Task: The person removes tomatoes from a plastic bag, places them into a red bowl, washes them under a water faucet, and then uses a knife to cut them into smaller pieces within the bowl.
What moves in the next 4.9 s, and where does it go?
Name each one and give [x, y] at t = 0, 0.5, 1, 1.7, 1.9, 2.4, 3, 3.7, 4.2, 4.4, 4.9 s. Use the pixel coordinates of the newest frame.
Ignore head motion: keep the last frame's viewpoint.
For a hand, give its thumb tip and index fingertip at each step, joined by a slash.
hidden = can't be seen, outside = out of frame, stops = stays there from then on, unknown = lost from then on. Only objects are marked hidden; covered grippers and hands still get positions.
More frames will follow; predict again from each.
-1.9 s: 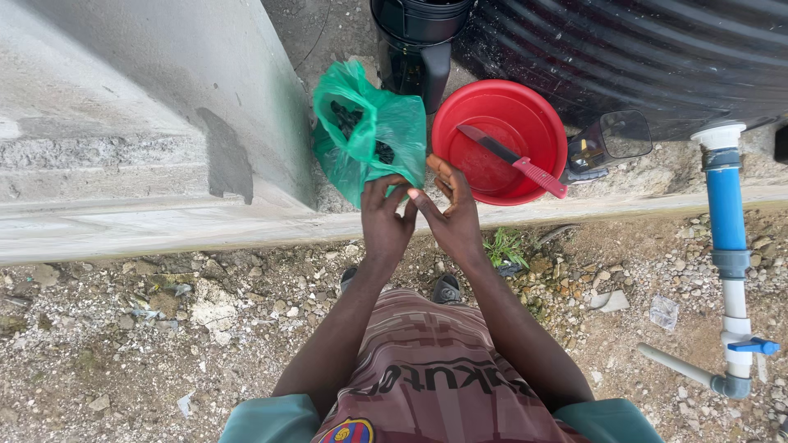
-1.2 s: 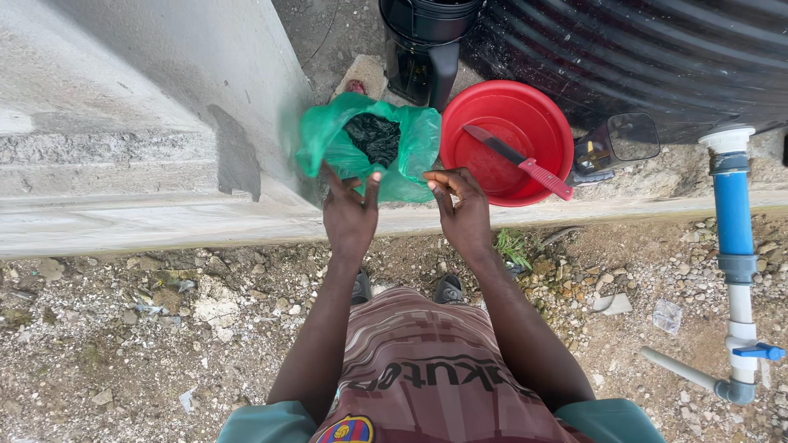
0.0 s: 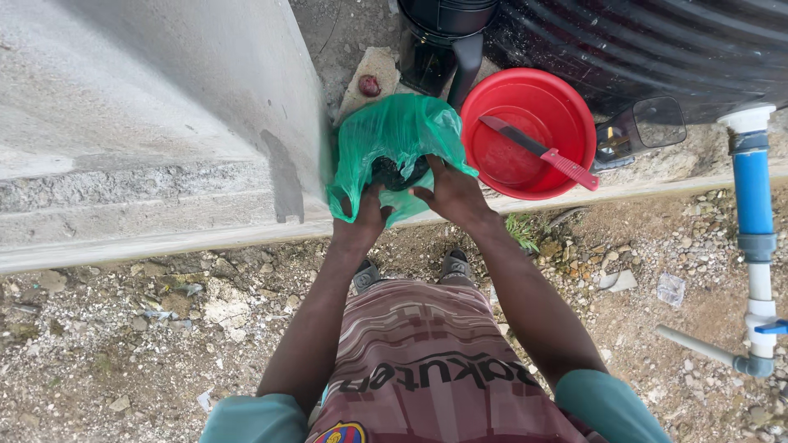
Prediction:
green plastic bag: [396, 148] [363, 154] [353, 151] [372, 146] [384, 141] [373, 139] [376, 137] [387, 134] [365, 123] stops
small black plastic bag: [396, 172] [395, 165] [379, 159] [382, 167] [403, 169] [387, 158] [386, 145] [403, 144] [404, 124] [409, 121] [508, 221]
left hand: [390, 207]/[377, 178] [387, 174]/[386, 161] [357, 165]/[365, 150] [375, 220]/[380, 204] [409, 250]/[402, 231] [417, 203]/[393, 209] [369, 137]/[365, 137] [384, 128]/[379, 138] [376, 92]/[383, 97] [370, 86]/[376, 86] [486, 183]/[486, 183]
right hand: [411, 192]/[425, 150] [421, 231]/[406, 198] [394, 180]/[367, 165] [420, 153]/[417, 141] [450, 151]/[445, 142] [414, 164]/[412, 144] [421, 156]/[396, 135] [436, 156]/[438, 104] [438, 107]/[438, 93] [455, 110]/[452, 87] [506, 190]/[495, 171]

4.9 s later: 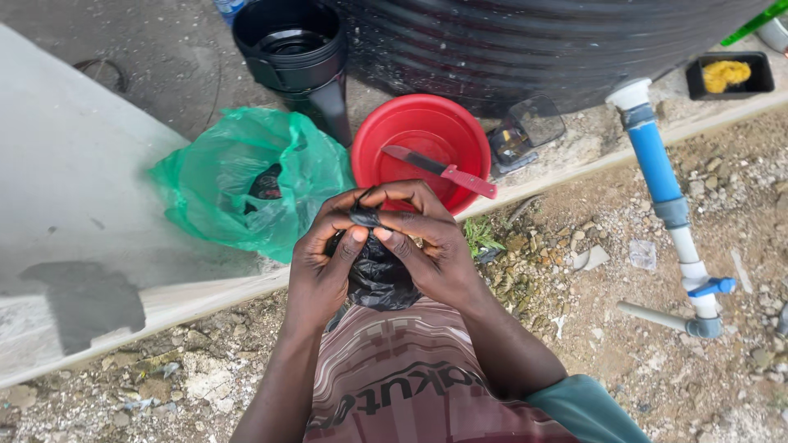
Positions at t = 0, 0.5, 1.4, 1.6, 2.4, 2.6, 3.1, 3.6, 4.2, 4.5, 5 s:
green plastic bag: [252, 182] [252, 182] [252, 182] [252, 182] [259, 188] [295, 196] [297, 195] [282, 194] [279, 191] [272, 187] [269, 179]
small black plastic bag: [379, 268] [493, 246] [575, 128] [570, 123] [579, 116] stops
black plastic tomato bag: hidden hidden hidden hidden hidden hidden hidden hidden hidden [312, 188] [285, 169]
crumpled black plastic bag: [265, 187] [265, 187] [265, 187] [265, 187] [265, 187] [298, 202] [316, 203] [297, 195] [293, 201] [264, 191] hidden
left hand: [362, 230]/[368, 226] [480, 204]/[479, 210] [528, 255]/[527, 237] [477, 237]/[474, 219] [344, 219]/[345, 216] [357, 240]/[362, 232] [286, 202]/[278, 183] [264, 192]/[258, 181] [254, 189]/[267, 196] [246, 177]/[252, 176] [234, 108]/[241, 113]
right hand: [378, 236]/[364, 220] [489, 309]/[520, 204] [566, 142]/[571, 139] [555, 135]/[574, 126] [321, 199]/[293, 189] [324, 193]/[300, 178] [349, 207]/[329, 202] [318, 193]/[306, 185] [298, 194]/[318, 184] [281, 164]/[299, 155] [287, 163]/[310, 164]

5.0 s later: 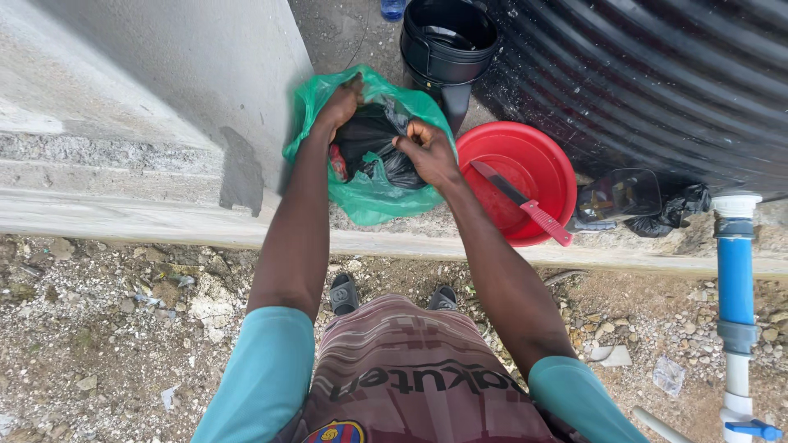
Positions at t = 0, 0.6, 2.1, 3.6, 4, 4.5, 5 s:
green plastic bag: [369, 148] [372, 152] [360, 176] [417, 145] stops
black plastic tomato bag: [382, 145] [393, 153] [359, 147] [487, 206] [485, 196] [495, 180] [490, 177]
left hand: [361, 76]/[361, 83] [388, 114]/[377, 110] [377, 173]/[367, 145] [516, 179]/[508, 167] [514, 161]/[496, 170] [488, 138]/[495, 154] [492, 136]/[484, 149]
right hand: [394, 140]/[413, 148] [407, 139]/[412, 149] [361, 126]/[384, 118] [513, 187]/[512, 179] [504, 171]/[503, 164] [509, 160]/[509, 149] [500, 156]/[499, 150]

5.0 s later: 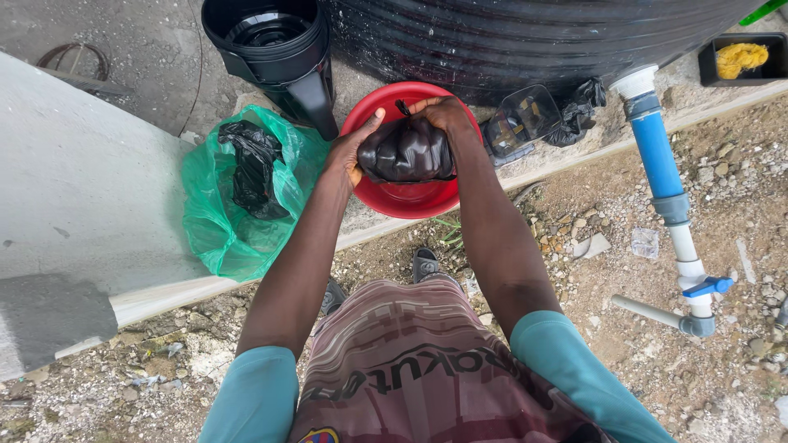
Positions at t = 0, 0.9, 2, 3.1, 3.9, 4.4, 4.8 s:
black plastic tomato bag: [406, 148] [410, 150] [419, 141] [410, 151] [413, 149] [406, 141] [421, 136]
bunch of tomatoes: hidden hidden [377, 134] [428, 171] stops
left hand: [377, 116]/[383, 127] [385, 159]/[375, 149] [425, 174]/[384, 140] [400, 150]/[392, 144] [401, 134]/[397, 135] [392, 141]/[384, 128] [415, 145]/[396, 113]
right hand: [412, 118]/[408, 112] [418, 116]/[410, 112] [410, 118]/[412, 109] [410, 136]/[402, 117] [424, 178]/[433, 170] [433, 118]/[428, 108] [411, 99]/[417, 87]

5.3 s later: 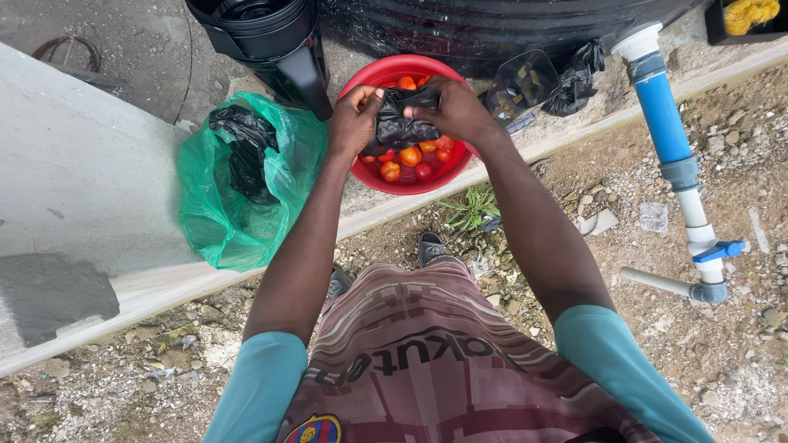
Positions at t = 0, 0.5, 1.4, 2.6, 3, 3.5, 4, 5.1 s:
black plastic tomato bag: [404, 121] [415, 100] [408, 85] [378, 129] [397, 151] [411, 183] [359, 203] hidden
left hand: [381, 93]/[384, 99] [392, 117]/[391, 108] [367, 103]/[367, 100] [378, 103]/[385, 106] [393, 145]/[391, 137] [411, 188]/[403, 176] [365, 214]/[350, 200] [261, 228]/[251, 211]
right hand: [407, 122]/[421, 94] [414, 76]/[408, 73] [414, 63]/[406, 64] [384, 157]/[386, 133] [402, 163]/[404, 141] [423, 177]/[415, 161] [380, 209]/[369, 191] [254, 203]/[242, 193]

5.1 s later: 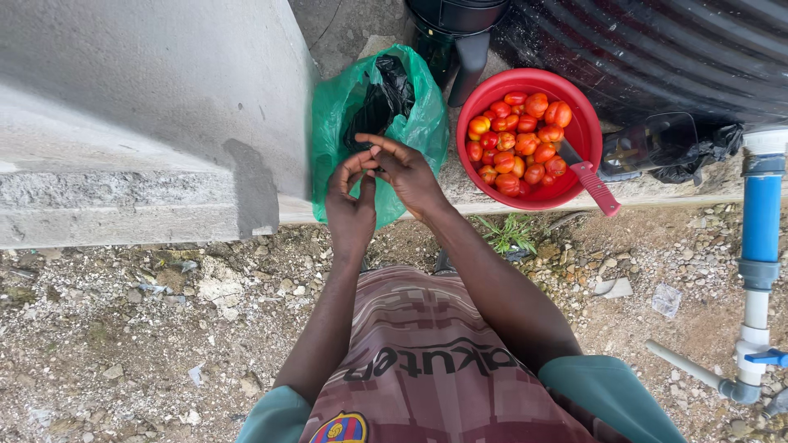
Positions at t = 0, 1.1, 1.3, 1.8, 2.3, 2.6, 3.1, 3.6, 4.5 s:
green plastic bag: [376, 133] [374, 142] [373, 139] [383, 133] [386, 131] [350, 140] stops
crumpled black plastic bag: [382, 101] [383, 136] [389, 146] [408, 149] [419, 132] [385, 134] stops
knife with pink handle: [579, 167] [579, 167] [579, 167] [579, 167] [579, 167] [579, 167] [583, 177] [595, 181] [373, 137]
left hand: [372, 176]/[369, 156] [446, 187]/[448, 165] [434, 191]/[439, 170] [395, 161]/[397, 150] [396, 143]/[382, 120] [434, 154]/[431, 140] [473, 184]/[468, 183] [484, 180]/[479, 178] [321, 147]/[328, 135]
right hand: [373, 150]/[360, 137] [396, 135]/[375, 117] [378, 127]/[354, 97] [435, 137]/[417, 124] [428, 161]/[416, 132] [472, 191]/[465, 170] [600, 221]/[608, 208] [620, 207]/[611, 196] [400, 177]/[395, 167]

